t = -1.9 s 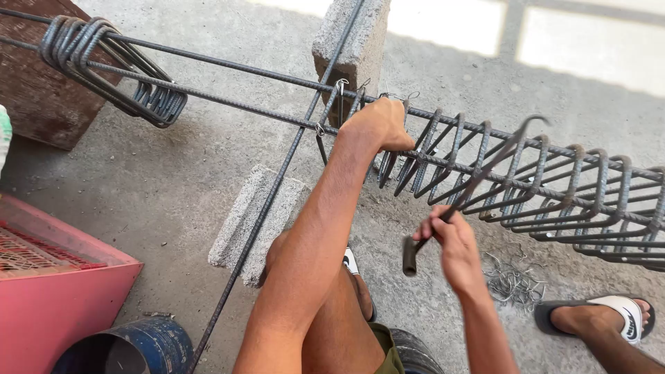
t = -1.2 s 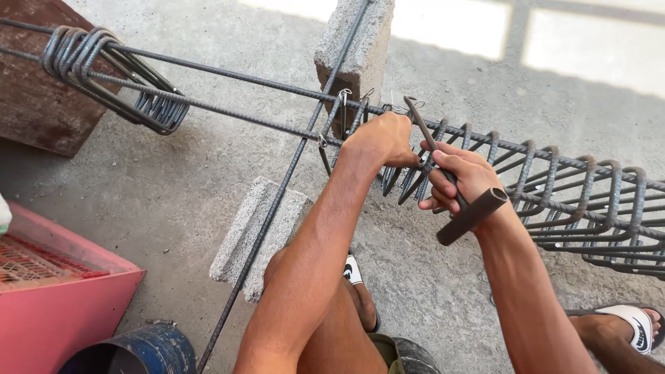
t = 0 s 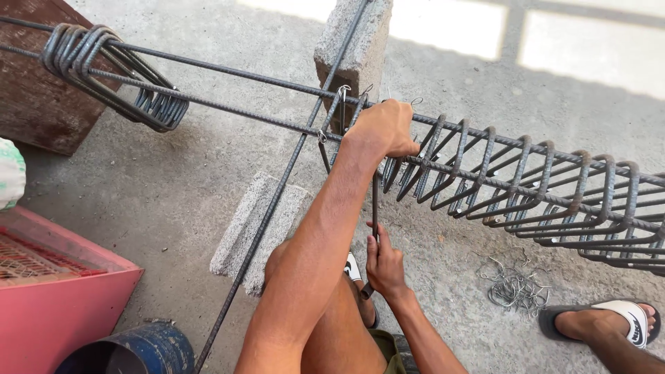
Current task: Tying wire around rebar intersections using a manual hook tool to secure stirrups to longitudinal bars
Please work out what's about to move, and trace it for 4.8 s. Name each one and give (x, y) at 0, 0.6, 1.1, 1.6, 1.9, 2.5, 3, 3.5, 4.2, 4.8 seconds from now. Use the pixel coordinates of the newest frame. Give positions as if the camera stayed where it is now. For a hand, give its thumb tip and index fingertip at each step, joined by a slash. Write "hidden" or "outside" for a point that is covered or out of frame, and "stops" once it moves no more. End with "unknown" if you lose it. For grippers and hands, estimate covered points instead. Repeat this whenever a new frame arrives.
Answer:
T-handled metal tying hook: (375, 213) (416, 204) (399, 210) (399, 218) (406, 231) (438, 218) (439, 237) (421, 236) (439, 249) (429, 250)
left hand: (412, 149)/(394, 135) (412, 148)/(394, 133) (409, 143)/(394, 138) (411, 146)/(396, 137) (403, 148)/(399, 141) (400, 149)/(398, 137) (403, 148)/(402, 133) (398, 140)/(397, 137) (403, 141)/(397, 145) (399, 145)/(397, 144)
right hand: (371, 238)/(367, 220) (398, 227)/(391, 218) (380, 235)/(377, 228) (387, 241)/(385, 234) (402, 257)/(400, 235) (444, 237)/(451, 212) (448, 267)/(460, 244) (408, 328)/(444, 259) (466, 347)/(439, 271) (487, 326)/(424, 279)

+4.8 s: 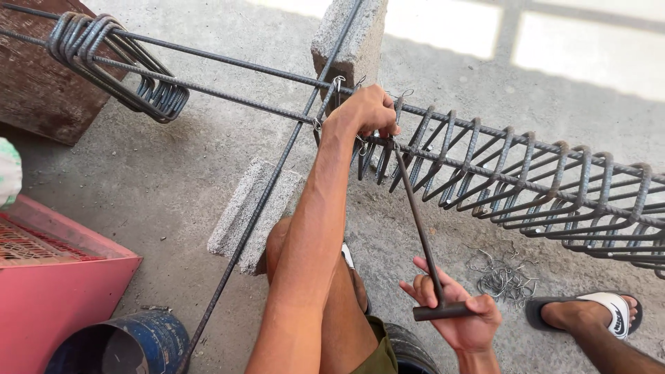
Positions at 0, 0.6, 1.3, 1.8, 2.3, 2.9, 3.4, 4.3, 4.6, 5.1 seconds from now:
T-handled metal tying hook: (420, 229) (425, 227) (452, 259) (441, 216) (439, 225) (433, 218) (382, 159) (412, 154) (388, 141) (373, 141)
left hand: (394, 130)/(391, 129) (399, 141)/(393, 142) (395, 139)/(390, 136) (405, 137)/(391, 136) (405, 131)/(394, 130) (403, 111)/(395, 115) (380, 85)/(379, 93) (386, 70)/(378, 83) (361, 47)/(360, 54) (363, 47)/(362, 55)
right hand: (473, 297)/(415, 257) (459, 299)/(440, 269) (453, 309)/(444, 296) (464, 263)/(460, 239) (449, 276)/(452, 247) (420, 264)/(423, 245) (375, 193)/(362, 180) (396, 192)/(382, 179) (368, 178)/(359, 170) (359, 178)/(349, 173)

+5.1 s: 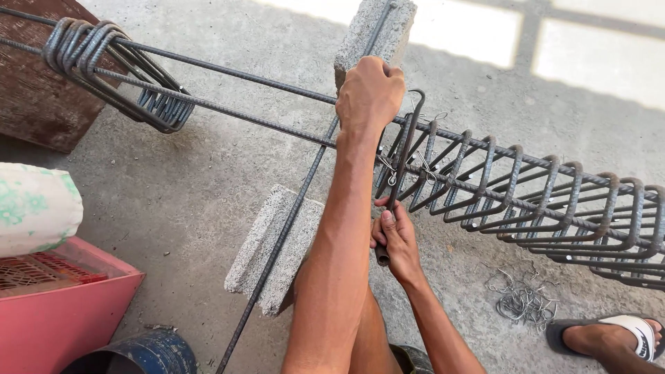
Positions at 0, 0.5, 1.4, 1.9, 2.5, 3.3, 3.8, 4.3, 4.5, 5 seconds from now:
T-handled metal tying hook: (400, 171) (424, 165) (499, 132) (444, 98) (446, 84) (432, 173) (435, 174) (449, 188) (450, 186) (431, 183)
left hand: (393, 73)/(391, 81) (391, 74)/(392, 81) (412, 165)/(408, 157) (421, 165)/(418, 164) (425, 153)/(419, 156) (392, 103)/(381, 102) (408, 111)/(396, 110) (414, 125)/(408, 123) (431, 138)/(418, 143) (418, 155)/(417, 160)
right hand: (385, 211)/(373, 204) (423, 184)/(412, 174) (507, 146)/(509, 129) (456, 85)/(483, 111) (459, 84)/(482, 107) (403, 213)/(429, 186) (409, 214)/(434, 188) (418, 223)/(444, 202) (422, 224)/(444, 201) (410, 224)/(430, 200)

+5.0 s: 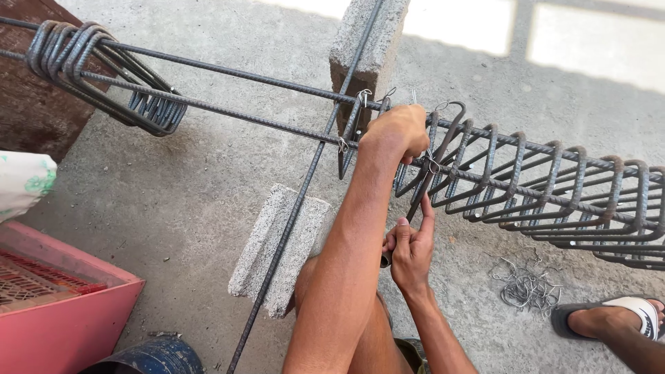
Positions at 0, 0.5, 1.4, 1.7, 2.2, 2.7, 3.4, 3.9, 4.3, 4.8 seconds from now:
T-handled metal tying hook: (427, 179) (432, 181) (420, 170) (416, 168) (419, 170) (506, 167) outside outside outside outside
left hand: (413, 151)/(412, 156) (414, 153)/(410, 161) (404, 125)/(398, 128) (400, 110)/(386, 106) (400, 96)/(386, 98) (402, 83)/(387, 91) (512, 293)/(508, 277) (494, 278)/(500, 266) (499, 279)/(495, 279) (485, 282)/(491, 278)
right hand: (407, 220)/(427, 195) (409, 220)/(430, 195) (398, 214)/(418, 186) (399, 209)/(416, 182) (403, 215)/(418, 187) (470, 223)/(495, 185) outside unknown

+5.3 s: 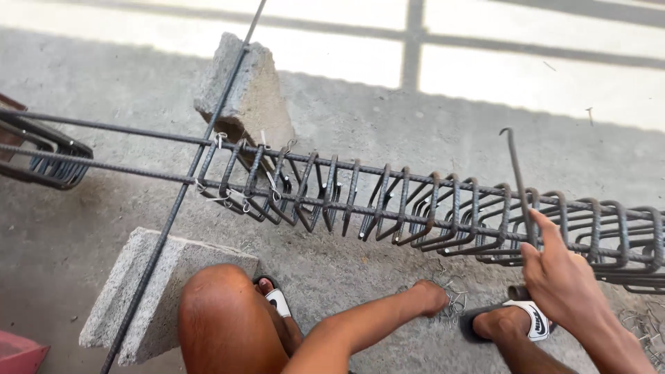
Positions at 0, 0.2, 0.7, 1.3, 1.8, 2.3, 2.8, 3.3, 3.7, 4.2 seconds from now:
T-handled metal tying hook: (524, 203) (495, 205) (489, 193) (486, 189) stops
short piece of tie wire: hidden hidden (488, 187) (479, 179) (454, 194) (457, 221) (446, 252) (446, 243) (444, 237) (441, 236)
left hand: (428, 307)/(427, 308) (419, 328)/(418, 324) (482, 204)/(474, 202) (479, 189)/(466, 188) (472, 204)/(455, 209) (449, 187)/(433, 192) (446, 243)/(415, 254) (437, 240)/(406, 255) (437, 236)/(396, 249) (438, 228)/(403, 249)
right hand: (525, 247)/(533, 212) (497, 241)/(505, 211) (490, 235)/(498, 204) (495, 219)/(513, 184) (450, 221)/(451, 221) (443, 246)/(442, 258) (441, 255)/(445, 280) (450, 248)/(449, 269) (455, 239)/(446, 262) (457, 237)/(441, 267)

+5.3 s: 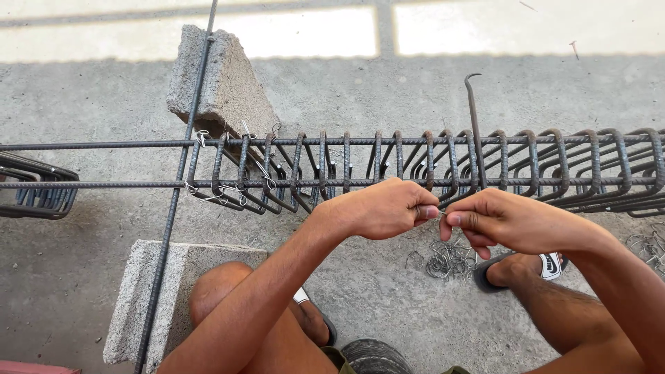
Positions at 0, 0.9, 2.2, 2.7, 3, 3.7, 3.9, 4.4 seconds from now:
short piece of tie wire: (442, 212) (450, 218) (444, 207) (443, 198) (444, 199) (438, 195) (437, 194) (437, 205)
left hand: (432, 211)/(411, 232) (441, 209)/(405, 233) (439, 200)/(408, 224) (436, 190)/(421, 229) (429, 200)/(420, 221) (433, 191)/(419, 216) (431, 194)/(422, 213) (425, 187)/(430, 208)
right hand: (450, 219)/(448, 247) (469, 219)/(479, 245) (461, 203)/(470, 210) (462, 207)/(471, 204) (463, 205)/(468, 202) (443, 198)/(476, 215) (452, 193)/(477, 216) (446, 226)/(463, 243)

